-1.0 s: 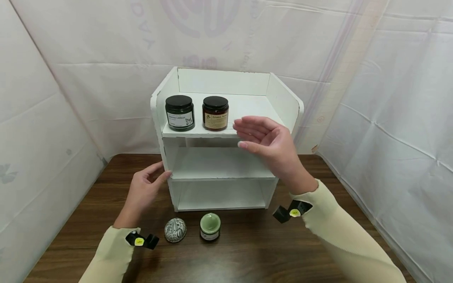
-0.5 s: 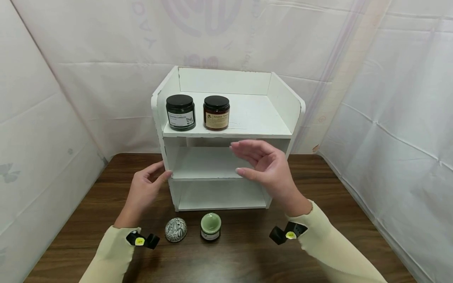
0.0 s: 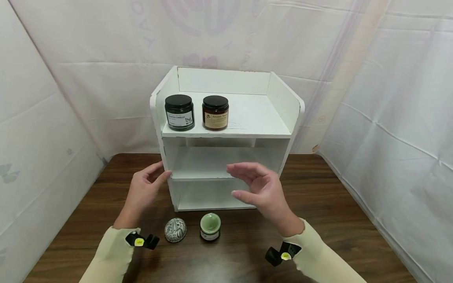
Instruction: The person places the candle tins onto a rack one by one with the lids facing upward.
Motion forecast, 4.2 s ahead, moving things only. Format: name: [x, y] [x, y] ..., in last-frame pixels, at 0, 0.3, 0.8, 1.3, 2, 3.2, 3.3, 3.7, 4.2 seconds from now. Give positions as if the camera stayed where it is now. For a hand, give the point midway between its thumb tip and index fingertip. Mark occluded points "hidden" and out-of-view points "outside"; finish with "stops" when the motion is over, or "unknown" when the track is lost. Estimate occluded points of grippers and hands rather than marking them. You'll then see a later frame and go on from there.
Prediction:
right hand: [227, 181] [225, 193] [221, 208] [214, 219] [208, 221] [201, 226] stops

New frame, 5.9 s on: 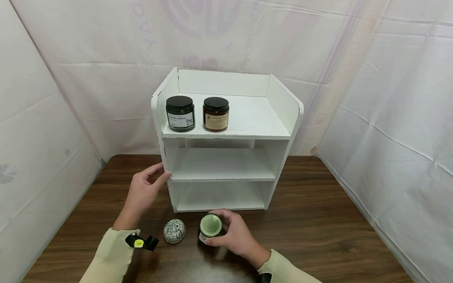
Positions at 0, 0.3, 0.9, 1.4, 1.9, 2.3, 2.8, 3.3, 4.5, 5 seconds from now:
right hand: [201, 228] [201, 228] [203, 227] [205, 225] stops

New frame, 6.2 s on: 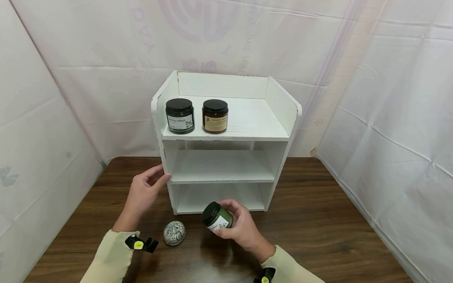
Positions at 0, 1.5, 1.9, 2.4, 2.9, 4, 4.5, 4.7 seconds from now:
green glass candle jar with black lid and white label: [217, 218] [218, 218] [219, 217] [220, 218] [219, 219] [221, 217] [222, 212] [223, 210]
right hand: [210, 218] [210, 219] [212, 218] [213, 219] [212, 220] [213, 219] [215, 213] [216, 211]

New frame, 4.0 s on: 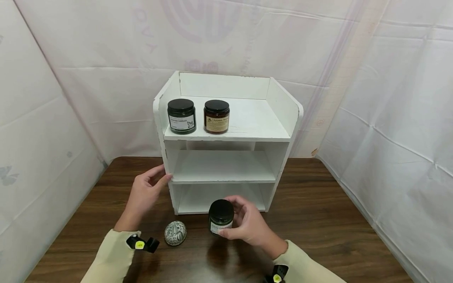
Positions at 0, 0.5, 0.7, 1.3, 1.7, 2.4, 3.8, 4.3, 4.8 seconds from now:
green glass candle jar with black lid and white label: [222, 217] [223, 212] [224, 210] [225, 206] [226, 203] [229, 193] [239, 166] [243, 158] [247, 146]
right hand: [214, 219] [216, 214] [217, 212] [218, 207] [218, 204] [222, 193] [232, 166] [236, 157] [240, 146]

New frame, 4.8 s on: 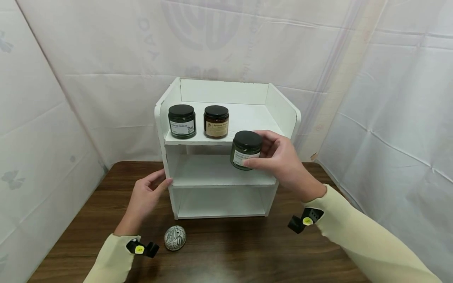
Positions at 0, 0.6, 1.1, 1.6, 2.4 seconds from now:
green glass candle jar with black lid and white label: [246, 150] [249, 139] [248, 130] [247, 125] [246, 121]
right hand: [240, 150] [241, 138] [241, 129] [240, 124] [238, 120]

